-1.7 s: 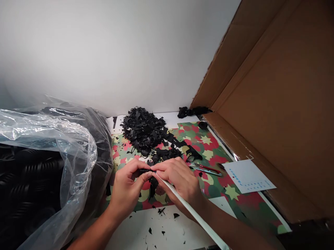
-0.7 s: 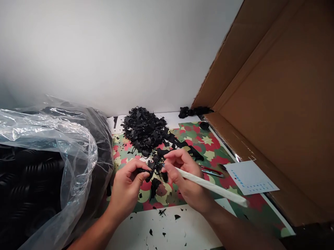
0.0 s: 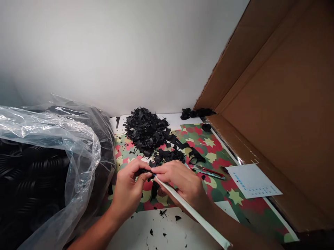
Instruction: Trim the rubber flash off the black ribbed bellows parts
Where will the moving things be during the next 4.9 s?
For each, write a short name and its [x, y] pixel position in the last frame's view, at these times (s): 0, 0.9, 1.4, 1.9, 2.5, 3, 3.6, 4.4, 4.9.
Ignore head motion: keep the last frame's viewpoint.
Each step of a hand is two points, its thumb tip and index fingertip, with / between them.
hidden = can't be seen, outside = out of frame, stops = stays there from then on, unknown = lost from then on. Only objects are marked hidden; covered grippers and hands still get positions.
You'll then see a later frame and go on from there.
white-handled trimming knife: [190, 210] [200, 202] [192, 207] [204, 180] [203, 198] [198, 202] [194, 192] [219, 126] [193, 136]
black ribbed rubber bellows: [146, 174] [148, 174] [145, 174] [150, 171] [150, 175] [147, 177] [152, 178] hidden hidden
black ribbed rubber bellows: [206, 128] [206, 128] [206, 128] [206, 128] [206, 128] [206, 128] [206, 128] [210, 123] [189, 125]
left hand: [148, 171]/[151, 175] [151, 172]/[153, 173] [151, 172]/[153, 173] [156, 175]/[154, 167] [160, 176]/[155, 173] [160, 176]/[156, 176] [163, 183]/[157, 174] unknown
right hand: [159, 176]/[156, 184] [163, 172]/[161, 181] [159, 178]/[157, 186] [168, 163]/[169, 172] [161, 178]/[163, 184] [159, 180]/[157, 185] [167, 164]/[162, 169] [212, 112]/[204, 118] [186, 125]/[189, 124]

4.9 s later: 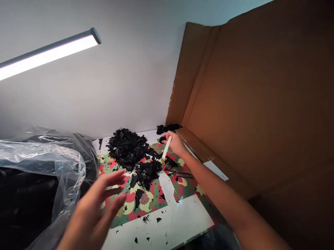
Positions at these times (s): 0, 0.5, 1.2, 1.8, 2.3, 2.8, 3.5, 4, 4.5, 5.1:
white-handled trimming knife: [166, 148] [153, 189] [167, 184] [170, 170] [151, 196] [162, 189] [173, 180] [153, 198] [157, 204] [164, 185]
black ribbed rubber bellows: [162, 140] [132, 174] [137, 175] [139, 175] [133, 176] [136, 176] [132, 178] [132, 181] [134, 181] [129, 178]
left hand: [129, 190]/[124, 172] [136, 174]/[134, 165] [142, 181]/[139, 170] [141, 179]/[139, 173] [138, 179]/[134, 168] [140, 180]/[138, 172] [133, 177]/[135, 177] [133, 179]/[139, 179] [133, 181]/[140, 180] [135, 179]/[136, 178]
right hand: [161, 140]/[162, 139] [138, 174]/[148, 174] [141, 172]/[155, 174] [143, 169]/[156, 172] [141, 179]/[146, 185] [139, 172]/[154, 176] [148, 161]/[149, 170] [140, 178]/[137, 182] [141, 184]/[144, 185] [145, 167]/[149, 170]

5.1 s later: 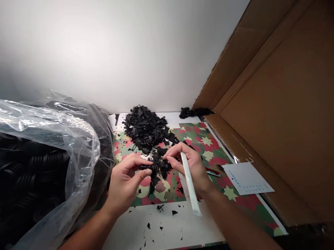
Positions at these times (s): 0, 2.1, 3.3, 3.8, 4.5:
white-handled trimming knife: [190, 183] [184, 141] [217, 180] [192, 190] [189, 156]
black ribbed rubber bellows: [185, 112] [174, 131] [153, 167] [150, 170] [149, 163]
left hand: [154, 169]/[155, 167] [155, 203]/[152, 179] [159, 169]/[156, 160] [160, 170]/[159, 163] [157, 167]/[151, 156]
right hand: [167, 156]/[170, 159] [169, 128]/[172, 124] [176, 156]/[160, 152] [160, 170]/[162, 176] [172, 152]/[179, 158]

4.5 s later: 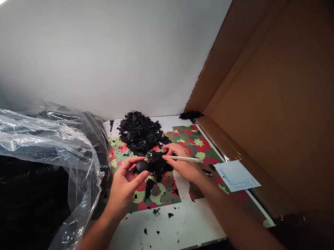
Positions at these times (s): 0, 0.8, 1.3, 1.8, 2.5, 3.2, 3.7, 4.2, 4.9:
white-handled trimming knife: [181, 158] [151, 193] [150, 217] [155, 186] [180, 158] [191, 188] [185, 197] [182, 156] [155, 208]
black ribbed rubber bellows: [142, 167] [149, 171] [144, 172] [147, 171] [150, 169] [147, 169] [148, 169] [148, 166] [146, 163]
black ribbed rubber bellows: [158, 164] hidden hidden [164, 184] [166, 181] stops
left hand: [150, 171]/[145, 160] [152, 175]/[155, 167] [146, 162]/[148, 174] unknown
right hand: [165, 155]/[172, 160] [155, 165]/[155, 175] [154, 176]/[152, 188] [153, 171]/[160, 179] [156, 163]/[160, 176] [157, 171]/[157, 174] [161, 163]/[157, 169] [159, 163]/[160, 171] [153, 171]/[150, 177]

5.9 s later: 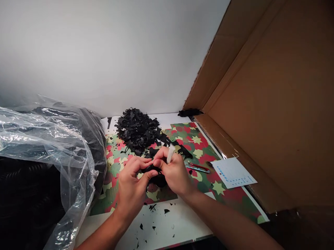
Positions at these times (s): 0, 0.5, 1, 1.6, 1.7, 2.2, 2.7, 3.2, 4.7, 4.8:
white-handled trimming knife: [171, 154] [173, 142] [175, 150] [196, 149] [198, 150] [158, 142] [164, 168] [192, 151] [200, 146] [191, 162]
black ribbed rubber bellows: [149, 170] [148, 162] [148, 163] [147, 161] [147, 160] hidden hidden hidden hidden hidden
black ribbed rubber bellows: [161, 181] [161, 181] [161, 181] [161, 181] [161, 181] [161, 181] [151, 177] [129, 166] [148, 163] [148, 162]
left hand: [156, 168]/[154, 170] [153, 164]/[147, 157] [150, 164]/[145, 159] [141, 155]/[148, 153] [139, 154]/[147, 153] [140, 152]/[137, 145] [151, 164]/[149, 159] [145, 161]/[144, 156] [145, 159]/[142, 152] [147, 159]/[142, 152]
right hand: [154, 158]/[156, 166] [161, 142]/[163, 151] [153, 154]/[158, 167] [179, 139]/[167, 149] [178, 140]/[166, 152] [151, 143]/[151, 147] [154, 177]/[158, 173] [184, 137]/[160, 150] [170, 145]/[165, 147] [163, 149]/[157, 149]

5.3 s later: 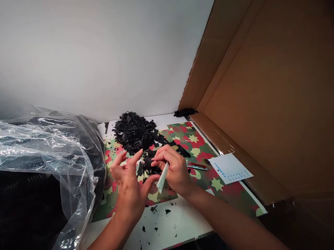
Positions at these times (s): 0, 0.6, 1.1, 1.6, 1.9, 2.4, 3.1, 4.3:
white-handled trimming knife: [163, 176] [169, 167] [167, 154] [167, 160] [172, 152] [172, 148] [194, 173] [188, 180]
black ribbed rubber bellows: [150, 164] [151, 168] [145, 167] [147, 166] [146, 165] [147, 166] [145, 168] [143, 172]
left hand: [154, 171]/[143, 153] [154, 169]/[154, 170] [152, 172]/[145, 162] [154, 171]/[146, 162] [151, 170]/[144, 161] [150, 168]/[145, 166] [148, 167]/[146, 168] [151, 171]/[148, 172]
right hand: [152, 158]/[153, 165] [157, 153]/[159, 159] [152, 152]/[153, 156] [146, 161]/[156, 172] [151, 157]/[161, 170] [151, 158]/[164, 170] [157, 166]/[158, 165] [155, 169]/[156, 175]

